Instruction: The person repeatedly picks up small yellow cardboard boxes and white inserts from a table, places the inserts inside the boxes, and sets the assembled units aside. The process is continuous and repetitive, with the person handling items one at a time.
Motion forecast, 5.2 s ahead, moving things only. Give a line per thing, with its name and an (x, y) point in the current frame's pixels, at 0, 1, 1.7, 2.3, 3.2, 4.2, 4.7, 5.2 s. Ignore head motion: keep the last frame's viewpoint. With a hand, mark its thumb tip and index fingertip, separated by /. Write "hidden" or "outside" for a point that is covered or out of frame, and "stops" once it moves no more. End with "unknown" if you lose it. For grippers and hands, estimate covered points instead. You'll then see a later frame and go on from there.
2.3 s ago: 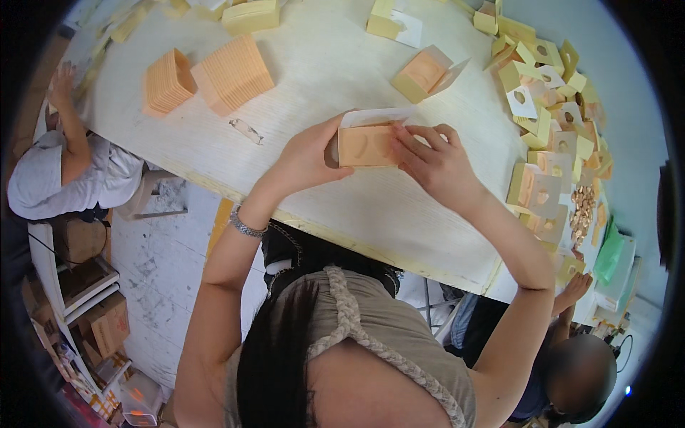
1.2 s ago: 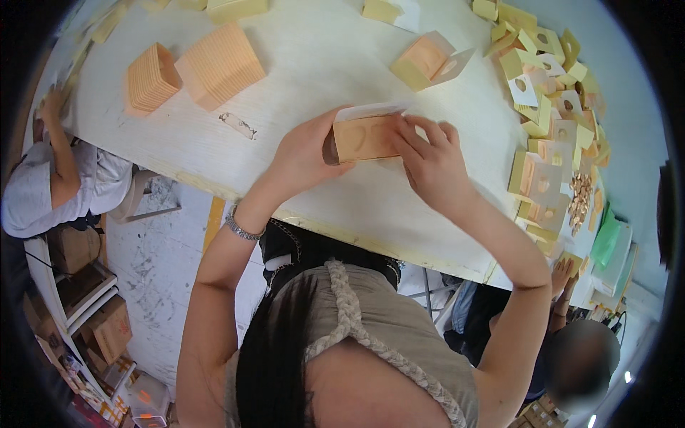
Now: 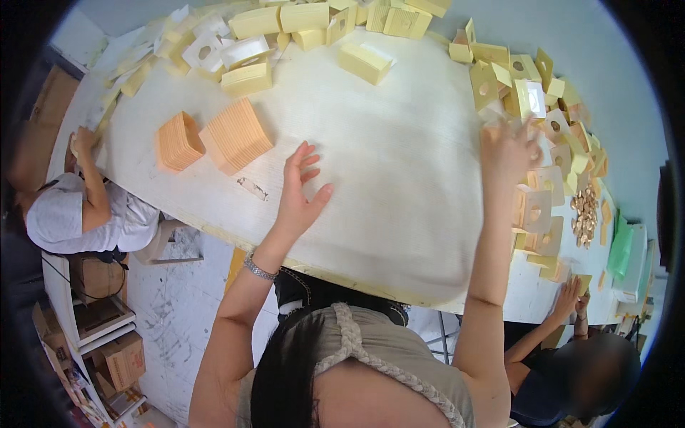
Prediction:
yellow cardboard box: (365, 61) (288, 192) (320, 161) (341, 168) (349, 168) hidden hidden hidden
peach insert tray: hidden (262, 122) (392, 155) (344, 178) (353, 174) hidden hidden hidden
yellow cardboard box: hidden hidden hidden hidden hidden (297, 116) (330, 156) (333, 147)
peach insert tray: hidden hidden hidden hidden hidden hidden (250, 114) (384, 90)
large stack of peach insert trays: (236, 136) (230, 136) (254, 132) (254, 132) (254, 132) (254, 132) (222, 131) (224, 136)
left hand: (327, 185)/(305, 142) (290, 222)/(262, 179) (324, 188)/(283, 133) (342, 203)/(312, 134) (340, 197)/(315, 135) (312, 155)/(268, 120) (340, 178)/(310, 131) (339, 177)/(308, 128)
right hand: (489, 128)/(505, 122) (254, 128)/(259, 126) (397, 183)/(388, 158) (370, 195)/(352, 178) (346, 201)/(329, 176) (336, 121)/(329, 113) (233, 121)/(243, 114) (391, 80)/(385, 85)

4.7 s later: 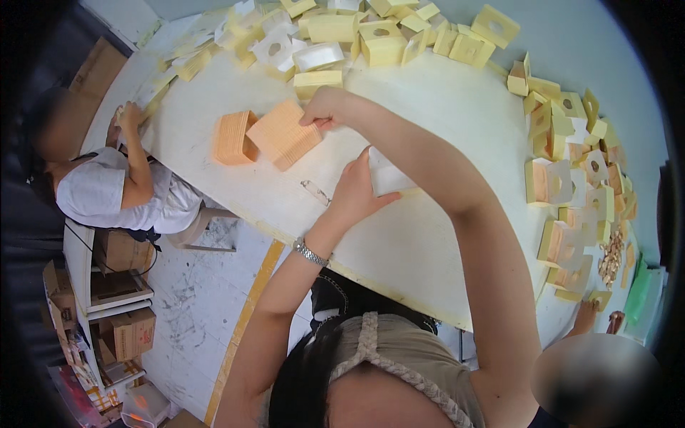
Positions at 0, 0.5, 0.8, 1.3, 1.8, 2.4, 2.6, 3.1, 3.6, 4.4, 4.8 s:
yellow cardboard box: (390, 173) (394, 166) (390, 166) (399, 169) (403, 168) (403, 169) (405, 173) stops
peach insert tray: (310, 121) (445, 116) (448, 188) (393, 183) (394, 177) (399, 179) (400, 183) stops
large stack of peach insert trays: (283, 135) (293, 147) stops
left hand: (397, 196)/(372, 147) (396, 195)/(371, 144) (392, 195)/(369, 142) (394, 204)/(381, 141) (394, 203)/(379, 142) (394, 204)/(382, 149) (393, 204)/(384, 152) (395, 204)/(385, 149) (392, 199)/(377, 144) (393, 200)/(379, 141) (389, 198)/(384, 163)
right hand: (294, 125)/(303, 120) (454, 108)/(446, 110) (453, 205)/(452, 186) (402, 200)/(389, 185) (411, 203)/(398, 188) (428, 193)/(413, 179) (433, 196)/(419, 185) (427, 197)/(424, 185) (401, 210)/(387, 191) (412, 206)/(397, 196) (397, 204)/(381, 196)

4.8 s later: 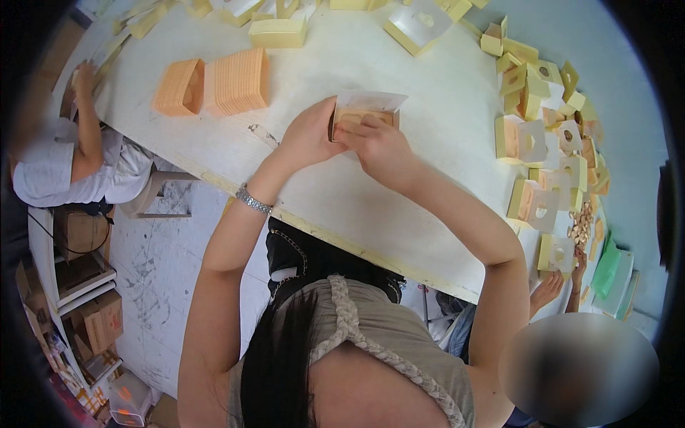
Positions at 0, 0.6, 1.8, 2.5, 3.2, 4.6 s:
yellow cardboard box: (366, 117) (514, 59) hidden hidden hidden hidden
yellow cardboard box: (416, 27) (416, 27) (332, 137) (361, 126) (367, 132) hidden
peach insert tray: hidden hidden (287, 86) (391, 136) (364, 139) hidden
yellow cardboard box: (277, 33) (277, 33) (277, 33) (277, 33) (277, 33) (345, 58)
left hand: (347, 141)/(343, 104) (339, 139)/(316, 80) (327, 179)/(293, 108) (355, 159)/(331, 94) (362, 167)/(341, 107) (295, 134)/(276, 103)
right hand: (356, 147)/(338, 138) (468, 88)/(471, 70) (272, 73)/(279, 72) (392, 157)/(385, 129) (396, 162)/(388, 142) (346, 87)/(348, 62)

